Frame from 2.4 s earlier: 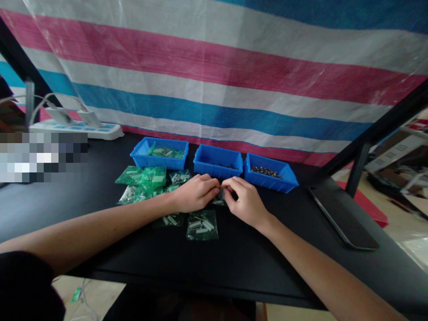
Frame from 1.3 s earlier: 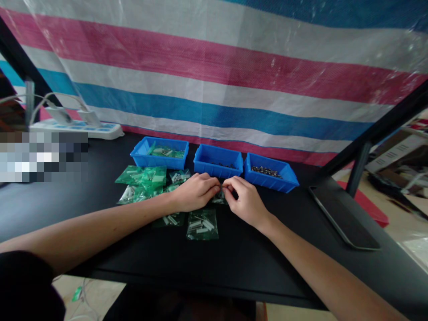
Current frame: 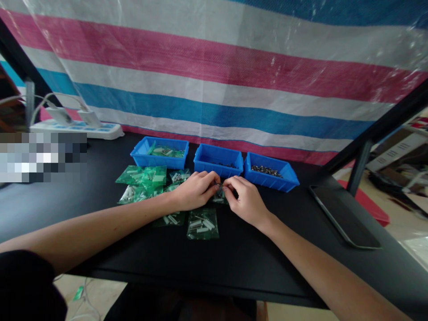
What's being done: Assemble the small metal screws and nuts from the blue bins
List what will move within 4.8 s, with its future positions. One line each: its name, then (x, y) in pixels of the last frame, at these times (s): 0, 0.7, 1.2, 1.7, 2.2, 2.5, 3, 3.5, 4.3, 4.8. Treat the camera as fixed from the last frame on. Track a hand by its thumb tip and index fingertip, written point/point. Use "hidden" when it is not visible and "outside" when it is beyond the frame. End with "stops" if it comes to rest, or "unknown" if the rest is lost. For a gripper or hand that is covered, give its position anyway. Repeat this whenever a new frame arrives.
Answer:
small metal screw with nut: (221, 185) (221, 186) (220, 186) (220, 186) (221, 185) (222, 185) (262, 160) hidden hidden hidden
right hand: (226, 187)/(224, 190) (225, 188)/(223, 189) (225, 186)/(223, 190) (224, 186)/(223, 193) (225, 188)/(222, 189) (226, 185)/(223, 188) (266, 160)/(263, 162) (262, 163)/(260, 165) (256, 165)/(253, 166) (229, 195)/(228, 191)

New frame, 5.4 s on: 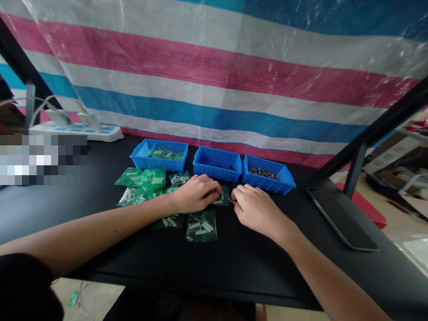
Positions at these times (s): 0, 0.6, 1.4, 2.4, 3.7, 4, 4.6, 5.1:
small metal screw with nut: (233, 202) (231, 200) (230, 192) (218, 195) stops
right hand: (237, 200)/(236, 204) (235, 199)/(234, 202) (236, 192)/(226, 194) (223, 197)/(217, 199) (225, 195)/(223, 198) (224, 195)/(224, 200) stops

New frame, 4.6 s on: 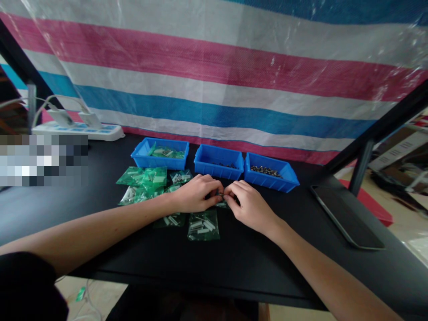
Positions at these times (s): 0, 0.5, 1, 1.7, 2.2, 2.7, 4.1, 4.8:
left hand: (219, 198)/(221, 196) (220, 197)/(223, 195) (220, 196)/(222, 193) (220, 197)/(222, 196) (220, 197)/(222, 195) (221, 196)/(222, 194) (219, 196)/(223, 194) (216, 175)/(217, 175)
right hand: (227, 195)/(227, 200) (228, 195)/(227, 200) (227, 195)/(228, 200) (227, 195)/(227, 202) (227, 195)/(226, 202) (229, 194)/(229, 200) (228, 194)/(226, 201) (264, 179)/(252, 172)

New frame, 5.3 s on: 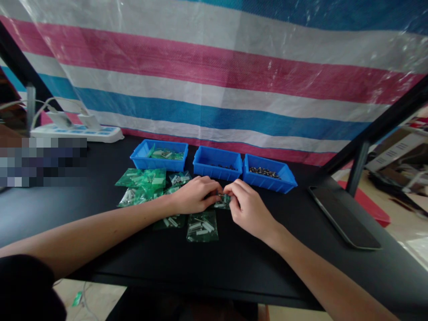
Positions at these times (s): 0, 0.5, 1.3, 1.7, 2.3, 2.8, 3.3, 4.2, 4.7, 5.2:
right hand: (235, 197)/(224, 197) (225, 197)/(227, 202) stops

